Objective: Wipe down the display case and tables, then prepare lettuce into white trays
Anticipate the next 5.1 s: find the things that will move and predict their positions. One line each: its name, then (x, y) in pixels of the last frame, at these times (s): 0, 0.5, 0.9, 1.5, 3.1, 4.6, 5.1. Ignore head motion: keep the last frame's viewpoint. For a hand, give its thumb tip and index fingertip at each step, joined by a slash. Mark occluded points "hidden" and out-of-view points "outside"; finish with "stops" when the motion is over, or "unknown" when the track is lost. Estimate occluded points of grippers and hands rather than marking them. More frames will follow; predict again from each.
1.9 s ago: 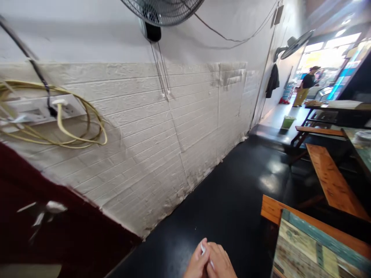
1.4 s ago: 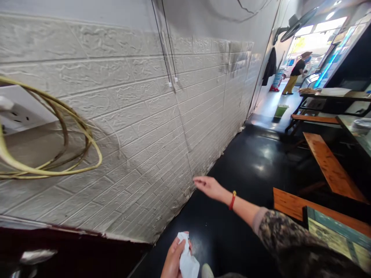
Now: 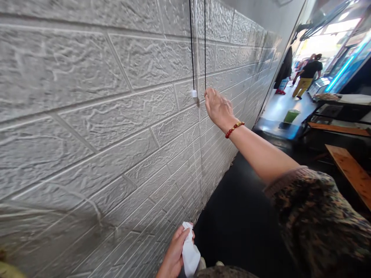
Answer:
white paper tissue: (190, 251) (187, 248) (186, 248) (189, 247) (279, 257) hidden hidden
black fan pull cord with white knob: (205, 58) (214, 49) (212, 54) (210, 60) hidden hidden hidden
left hand: (192, 228)/(193, 227) (189, 228)/(191, 226) (188, 227)/(190, 225) (193, 225)/(193, 223) (282, 258)/(280, 253) unknown
right hand: (205, 96)/(202, 98) (213, 87)/(209, 82) unknown

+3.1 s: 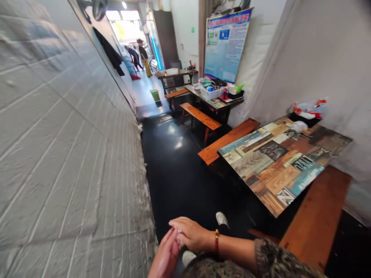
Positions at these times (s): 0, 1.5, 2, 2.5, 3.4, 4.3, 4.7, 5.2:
white paper tissue: (178, 232) hidden (292, 172) (278, 173) (288, 181) (284, 172) (264, 166) (248, 161)

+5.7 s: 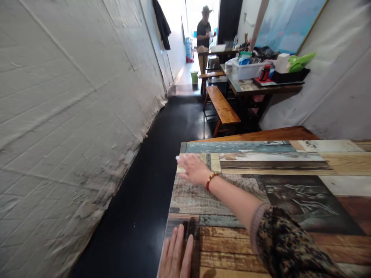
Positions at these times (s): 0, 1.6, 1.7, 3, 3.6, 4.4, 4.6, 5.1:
white paper tissue: (178, 158) hidden hidden (261, 247) (266, 258) (278, 249) (276, 246) (273, 254)
left hand: (197, 268)/(190, 240) (224, 233)/(218, 213) (224, 234)/(219, 214) (242, 238)/(239, 218) (280, 276)/(268, 251) (251, 248)/(244, 226) (245, 243)/(239, 220) (253, 245)/(243, 221)
right hand: (179, 174)/(178, 160) outside outside/(209, 264) (271, 269)/(258, 252) (282, 253)/(271, 250) outside/(250, 256) outside/(246, 252) outside/(252, 263)

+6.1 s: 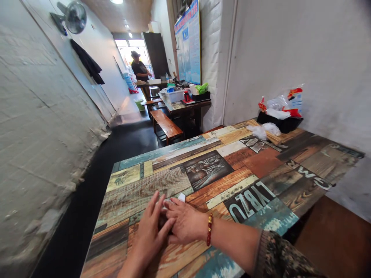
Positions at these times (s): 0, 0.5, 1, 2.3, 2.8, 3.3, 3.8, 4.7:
white paper tissue: (180, 198) (177, 178) (174, 230) (259, 171) (233, 165) (207, 156) (163, 170) (103, 271)
left hand: (168, 216)/(166, 197) (166, 216)/(165, 199) (158, 215)/(155, 200) (165, 212)/(162, 198) (168, 217)/(166, 200) (169, 222)/(167, 202) (154, 214)/(148, 199) (136, 219)/(127, 202)
right hand: (162, 241)/(153, 218) (175, 198)/(172, 183) outside/(146, 260) (253, 183)/(251, 171) (229, 178)/(227, 166) (198, 167)/(199, 158) (158, 187)/(157, 175) outside

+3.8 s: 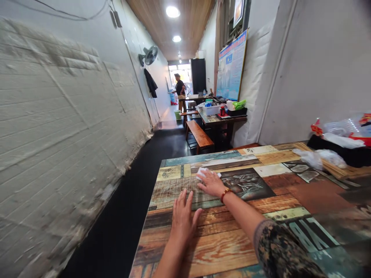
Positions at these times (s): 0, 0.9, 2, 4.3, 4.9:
white paper tissue: (203, 172) (159, 236) (311, 241) (362, 207) (242, 175)
left hand: (197, 208)/(193, 193) (188, 204)/(184, 189) outside (194, 245)/(184, 221) (206, 217)/(199, 199)
right hand: (198, 186)/(197, 176) (165, 268)/(158, 249) outside/(303, 247) (338, 209)/(339, 199) (235, 185)/(235, 174)

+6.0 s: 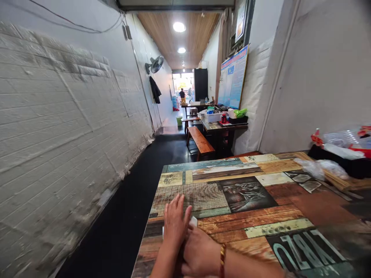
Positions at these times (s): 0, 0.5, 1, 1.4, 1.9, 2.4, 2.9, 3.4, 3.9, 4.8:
white paper tissue: hidden (228, 193) (202, 243) (205, 205) (209, 218) (202, 204) (190, 200) (171, 202) (228, 258) (224, 250)
left hand: (188, 207)/(185, 197) (193, 213)/(192, 201) (193, 215)/(192, 201) (194, 213)/(193, 201) (194, 211)/(196, 200) (196, 211)/(196, 200) (204, 220)/(203, 199) (182, 210)/(173, 198) outside/(230, 249) (220, 263)/(230, 246)

